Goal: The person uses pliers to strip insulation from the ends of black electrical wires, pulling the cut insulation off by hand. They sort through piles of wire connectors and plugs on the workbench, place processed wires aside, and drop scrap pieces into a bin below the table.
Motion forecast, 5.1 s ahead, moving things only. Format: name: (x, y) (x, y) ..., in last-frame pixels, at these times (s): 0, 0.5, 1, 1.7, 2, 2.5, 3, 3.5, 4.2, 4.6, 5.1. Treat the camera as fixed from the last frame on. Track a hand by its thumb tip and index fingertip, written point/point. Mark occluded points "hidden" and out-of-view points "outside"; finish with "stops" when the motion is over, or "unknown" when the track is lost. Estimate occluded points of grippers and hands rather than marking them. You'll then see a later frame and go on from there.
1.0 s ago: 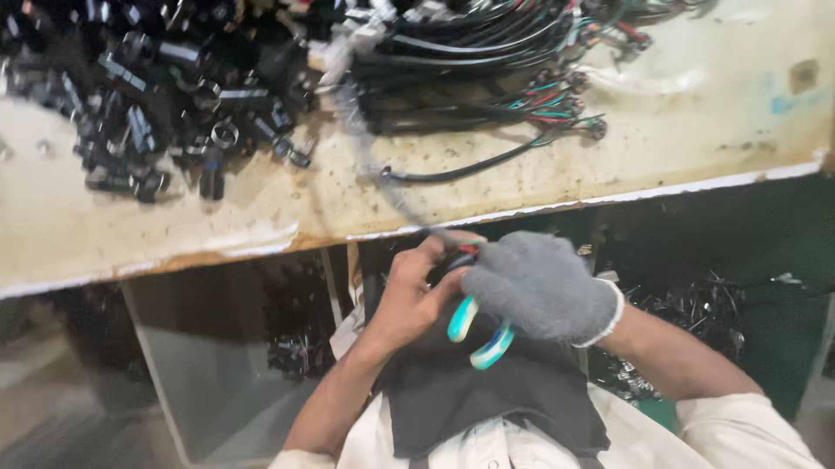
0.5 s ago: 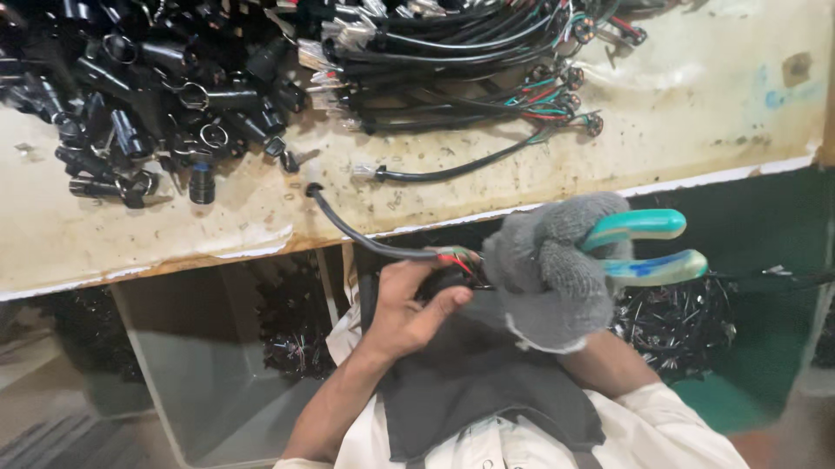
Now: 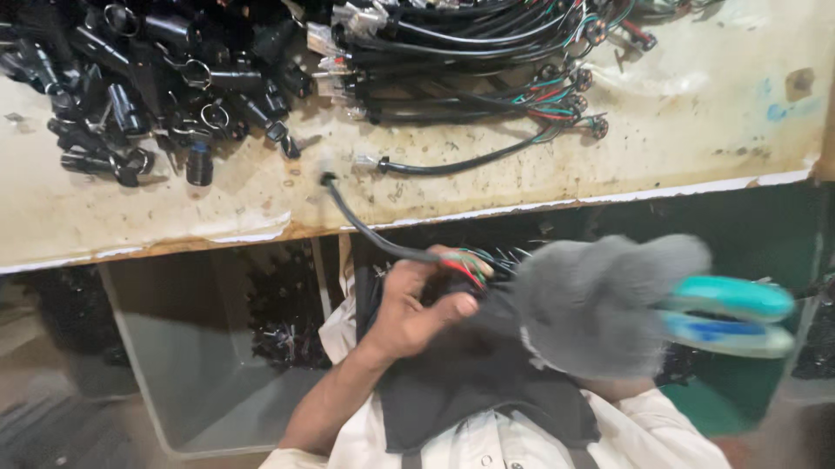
teal-handled pliers: (691, 310) (536, 117) (496, 197) (543, 265) (488, 234) (534, 166) (452, 126) (576, 102) (518, 175) (569, 244) (661, 240)
black cable with colored wires: (389, 246) (479, 296) (479, 296) hidden hidden hidden hidden hidden hidden hidden hidden
black cable with colored wires: hidden (492, 101) (472, 142) (418, 197) (408, 208) (414, 209) (397, 214) (487, 286) (487, 286) hidden hidden
black cable with colored wires: hidden hidden hidden hidden hidden hidden hidden (472, 111) (447, 123) (435, 176) (413, 185)
black ignition lock barrel: (265, 122) (265, 122) (273, 114) (424, 262) (432, 268) (434, 272) (432, 305) hidden hidden hidden hidden
black ignition lock barrel: hidden hidden hidden hidden hidden hidden hidden hidden (264, 73) (438, 253) (445, 279)
left hand: (467, 303)/(471, 272) (425, 298)/(437, 243) (321, 144)/(297, 143) (423, 267)/(435, 242) (447, 268)/(443, 248) (448, 275)/(443, 258) (482, 302)/(489, 250) (397, 242)/(401, 214) (279, 97)/(285, 82) (439, 263)/(453, 239) (463, 289)/(457, 258)
right hand: (599, 293)/(598, 285) (544, 117)/(553, 100) (503, 192)/(511, 169) (487, 268)/(490, 262) (470, 266)/(468, 247) (492, 202)/(498, 194) (434, 151)/(443, 139) (561, 116)/(565, 88) (524, 187)/(529, 157) (497, 259)/(512, 249) (578, 236)/(561, 262)

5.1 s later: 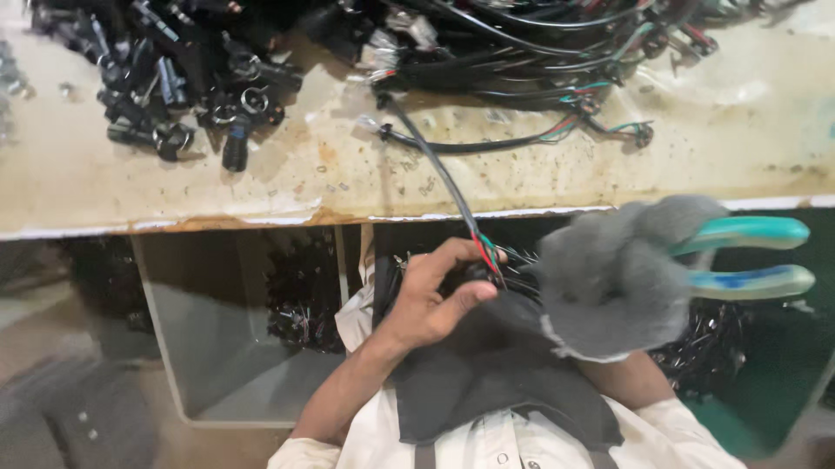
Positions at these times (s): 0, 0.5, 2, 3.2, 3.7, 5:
teal-handled pliers: (711, 258) (583, 119) (558, 210) (660, 178) (551, 179) (712, 273)
black cable with colored wires: (446, 180) (529, 296) hidden hidden hidden hidden
black cable with colored wires: (489, 146) (489, 146) (479, 132) (461, 206) hidden hidden
black cable with colored wires: hidden hidden (494, 118) (494, 118) (466, 139) (408, 220)
black ignition lock barrel: hidden hidden (449, 231) (493, 272) hidden hidden
left hand: (490, 289)/(486, 257) (449, 282)/(491, 226) (455, 252)/(456, 215) (503, 296)/(505, 232) (331, 29)/outside (486, 277)/(492, 247)
right hand: (621, 247)/(598, 271) (592, 135)/(597, 101) (567, 195)/(561, 172) (585, 208)/(592, 203) (581, 175)/(573, 130) (560, 260)/(566, 272)

